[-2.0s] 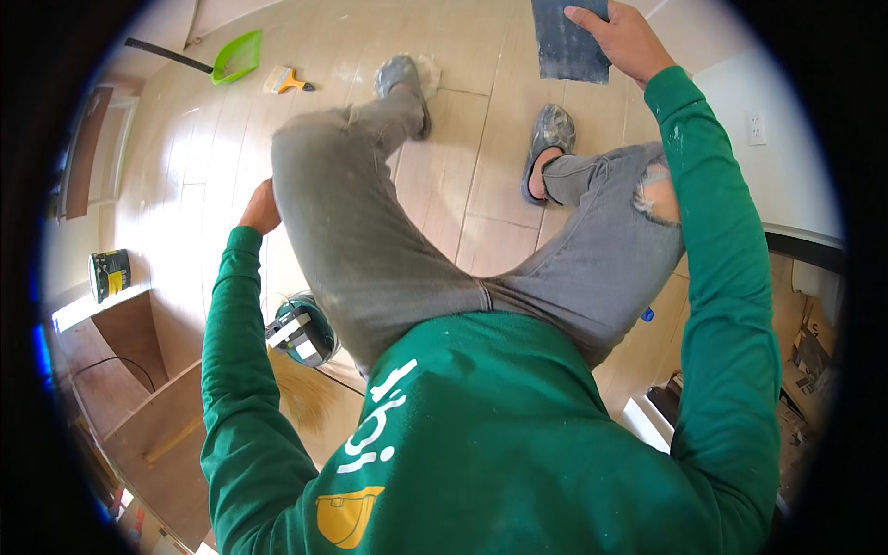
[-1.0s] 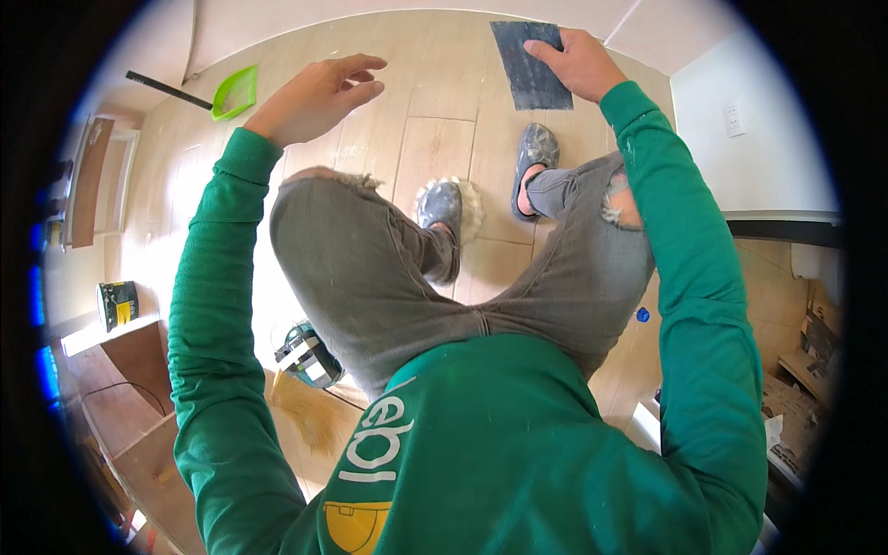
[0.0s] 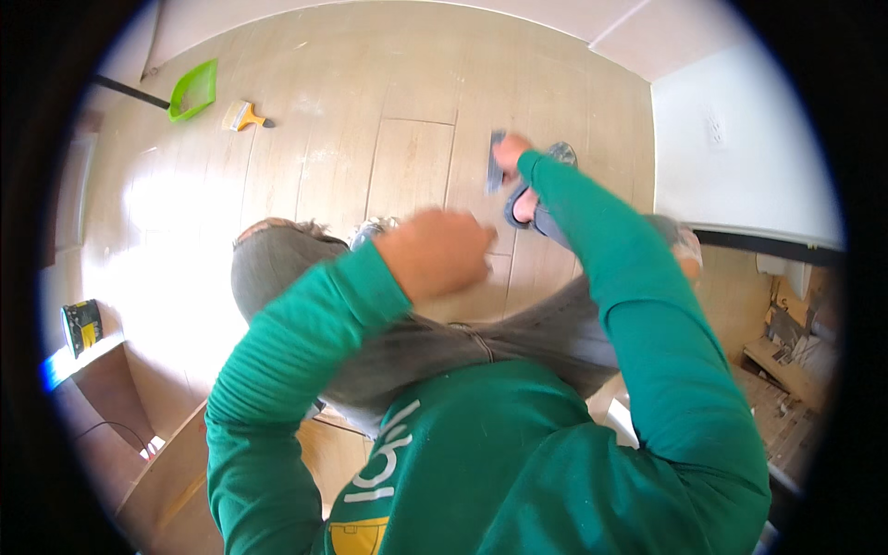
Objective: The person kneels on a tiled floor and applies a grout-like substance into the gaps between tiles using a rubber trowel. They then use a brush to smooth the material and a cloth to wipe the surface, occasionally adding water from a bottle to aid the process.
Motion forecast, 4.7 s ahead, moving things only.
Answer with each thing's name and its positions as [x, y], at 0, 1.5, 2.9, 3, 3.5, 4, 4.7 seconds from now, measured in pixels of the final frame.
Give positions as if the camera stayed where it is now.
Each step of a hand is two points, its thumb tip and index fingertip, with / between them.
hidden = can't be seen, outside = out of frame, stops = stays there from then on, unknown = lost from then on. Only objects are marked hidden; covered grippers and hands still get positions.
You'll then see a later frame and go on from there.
dark rectangular scraper blade: [497, 161] [568, 107] [420, 104] [366, 112] [455, 105] [275, 171] [406, 230]
round off-white cloth: [377, 229] [377, 229] [377, 229] [377, 229] [377, 229] [377, 229] [333, 183]
left hand: [485, 267]/[477, 242] [469, 243]/[460, 216] [376, 271]/[389, 218] [381, 265]/[394, 211] [372, 276]/[388, 226] [396, 283]/[415, 240] [391, 289]/[399, 237]
right hand: [491, 157]/[504, 164] [569, 96]/[583, 99] [443, 100]/[452, 106] [377, 122]/[389, 126] [472, 90]/[483, 97] [290, 184]/[298, 180] [381, 204]/[370, 180]

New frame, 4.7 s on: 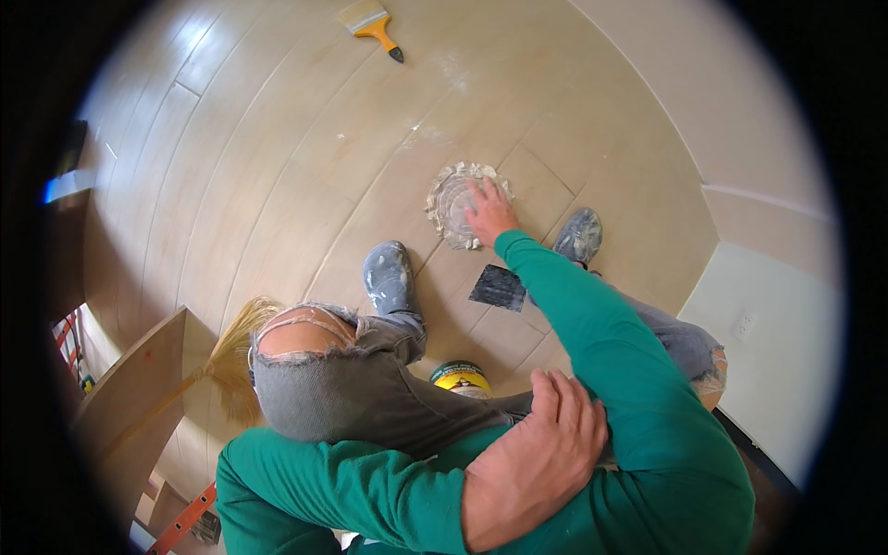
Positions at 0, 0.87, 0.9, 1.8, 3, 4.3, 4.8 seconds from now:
dark rectangular scraper blade: [498, 287] [498, 287] [498, 287] [498, 287] [463, 226] [441, 212] [512, 242]
round off-white cloth: [466, 205] [445, 215] [457, 197] [523, 174] stops
left hand: [569, 445]/[588, 397] [572, 424]/[589, 375] [569, 427]/[585, 378] [573, 426]/[588, 378] [573, 431]/[590, 378] [600, 386]/[599, 308] [532, 126]/[513, 78]
right hand: [463, 221]/[465, 190] [445, 239]/[433, 206] [454, 221]/[446, 187] [500, 264]/[510, 230] [473, 206]/[474, 215] [466, 201]/[468, 207] [532, 228]/[536, 219]

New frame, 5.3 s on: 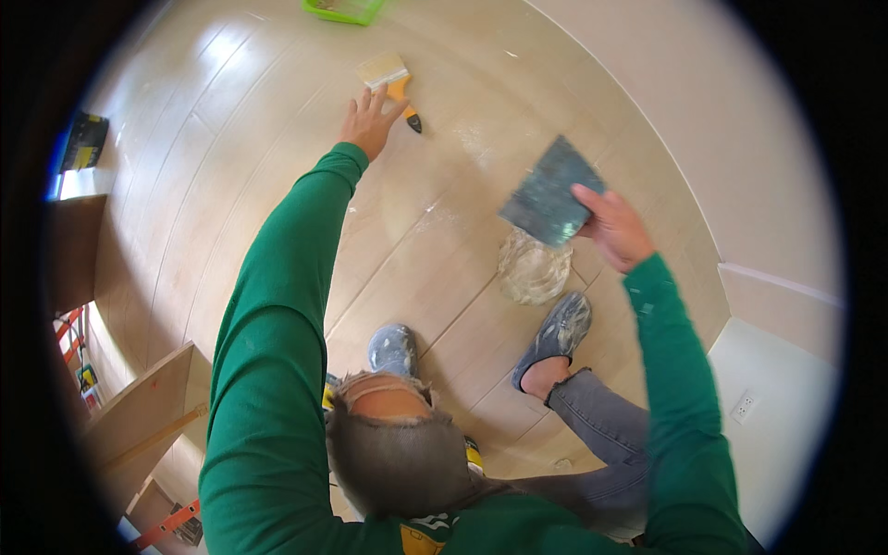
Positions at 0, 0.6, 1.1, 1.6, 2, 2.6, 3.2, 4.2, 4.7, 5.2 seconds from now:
dark rectangular scraper blade: [554, 193] [489, 227] [601, 272] [684, 329] [680, 329] [683, 325] [670, 339] [675, 338] [675, 334] [682, 321]
orange-handled paintbrush: [393, 85] [415, 121] [421, 332] [447, 197] [332, 179] [310, 145] [396, 220] [394, 105] [593, 221] [627, 172]
left hand: [373, 122]/[401, 98] [413, 127]/[413, 116] [418, 323]/[421, 319] [436, 201]/[441, 200] [323, 193]/[331, 192] [314, 164]/[317, 159] [377, 229]/[386, 228] [398, 101]/[396, 96] [593, 203]/[576, 200] [615, 168]/[614, 159]
right hand: [578, 192]/[563, 202] [505, 231]/[497, 237] [622, 283]/[617, 285] [705, 351]/[696, 345] [712, 348]/[700, 346] [716, 343]/[706, 350] [702, 354]/[692, 351] [694, 354]/[686, 342] [700, 359]/[697, 349] [703, 354]/[696, 340]

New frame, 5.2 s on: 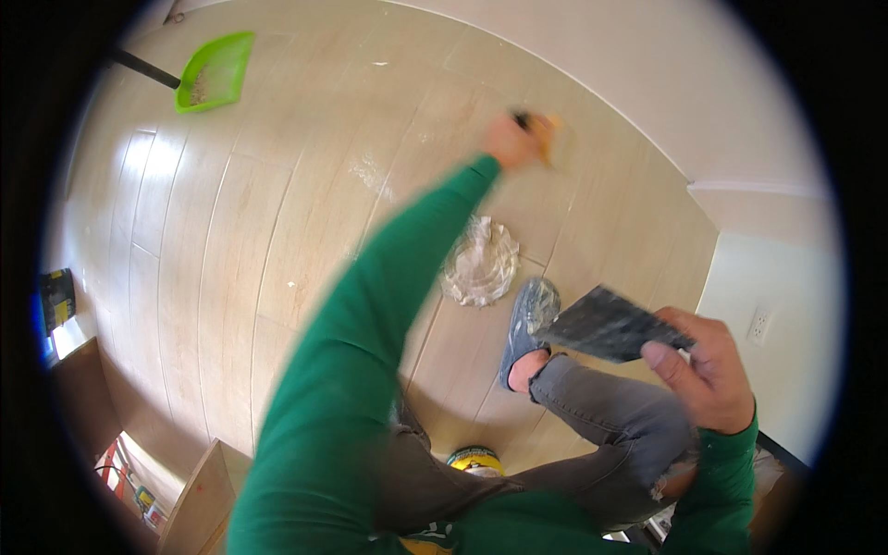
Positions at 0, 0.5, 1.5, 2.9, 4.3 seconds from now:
dark rectangular scraper blade: [610, 326] [635, 329] [613, 344] [584, 383] [652, 318]
orange-handled paintbrush: [542, 135] [305, 79] [391, 226] [212, 266] [319, 315]
left hand: [528, 135]/[525, 125] [304, 74]/[304, 78] [370, 216]/[372, 208] [225, 252]/[230, 248] [269, 304]/[272, 290]
right hand: [649, 355]/[642, 334] [663, 351]/[660, 340] [646, 361]/[644, 348] [628, 385]/[629, 385] [656, 306]/[637, 305]

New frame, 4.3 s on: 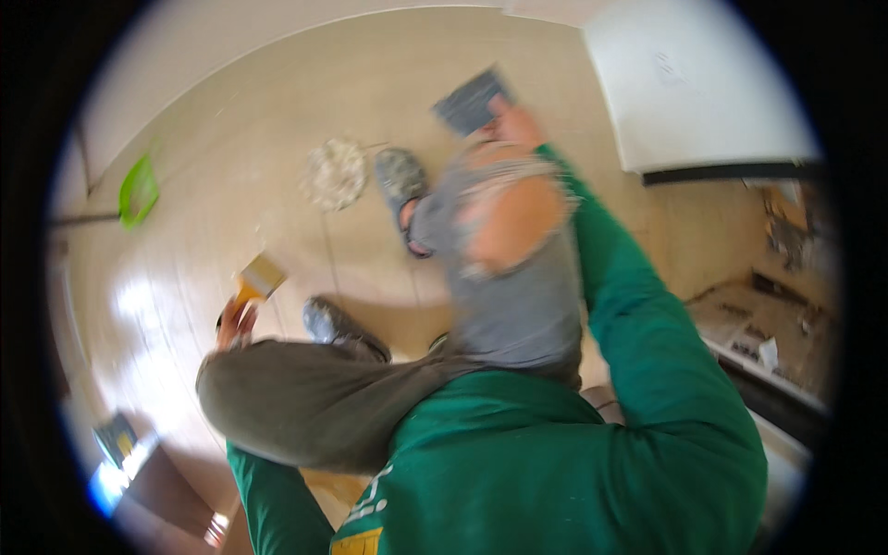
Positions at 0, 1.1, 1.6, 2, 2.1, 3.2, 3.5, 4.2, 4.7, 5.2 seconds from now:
dark rectangular scraper blade: [472, 103] [480, 216] stops
orange-handled paintbrush: [253, 284] [270, 318] [270, 318] [270, 318] [270, 318] [210, 171] [369, 75] [257, 127] [545, 82] [331, 90]
left hand: [231, 306]/[234, 298] [212, 337]/[215, 336] [145, 310]/[148, 291] [191, 312]/[186, 298] [224, 309]/[220, 304] [197, 211]/[194, 198] [266, 192]/[259, 156] [231, 289]/[222, 258] [216, 316]/[209, 293] [228, 295]/[223, 268]
right hand: [492, 98]/[484, 113] [539, 297]/[568, 306] [570, 270]/[587, 275] [529, 293]/[539, 284] [520, 287]/[529, 275] [258, 170]/[240, 143] [387, 89]/[379, 71] [266, 135]/[265, 130] [543, 88]/[547, 88] [336, 94]/[338, 98]

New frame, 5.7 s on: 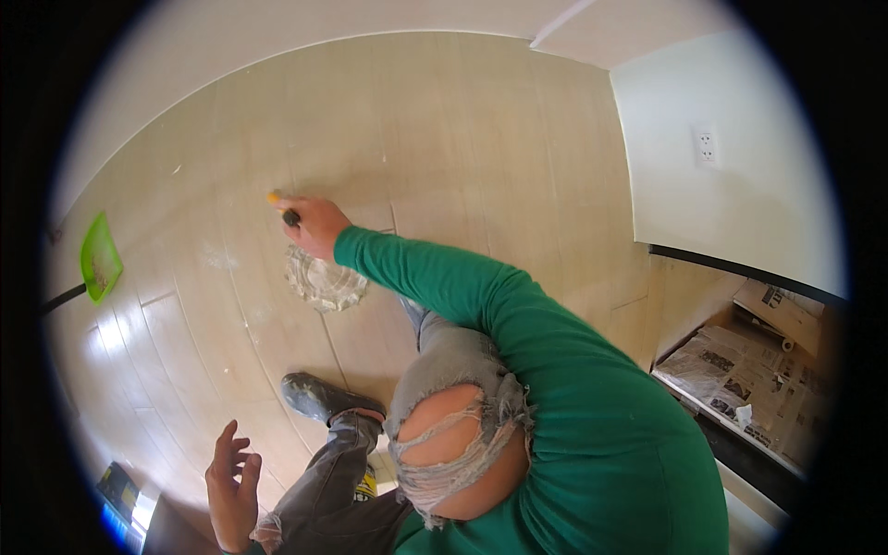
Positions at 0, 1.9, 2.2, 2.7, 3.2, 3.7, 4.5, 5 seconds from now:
orange-handled paintbrush: [282, 207] [393, 49] [249, 107] [229, 214] [278, 216] [351, 364] [185, 298] [255, 407]
left hand: [255, 462]/[235, 428] [224, 460]/[219, 446] [226, 459]/[215, 442] [238, 466]/[217, 440] [250, 494]/[222, 467] [256, 508]/[220, 478] [331, 545]/[277, 501] outside/[255, 519]
right hand: [303, 210]/[305, 203] [384, 65]/[387, 66] [245, 108]/[245, 113] [232, 227]/[237, 224] [274, 239]/[283, 232] [336, 364]/[332, 362] [191, 320]/[190, 310] [239, 414]/[244, 406]

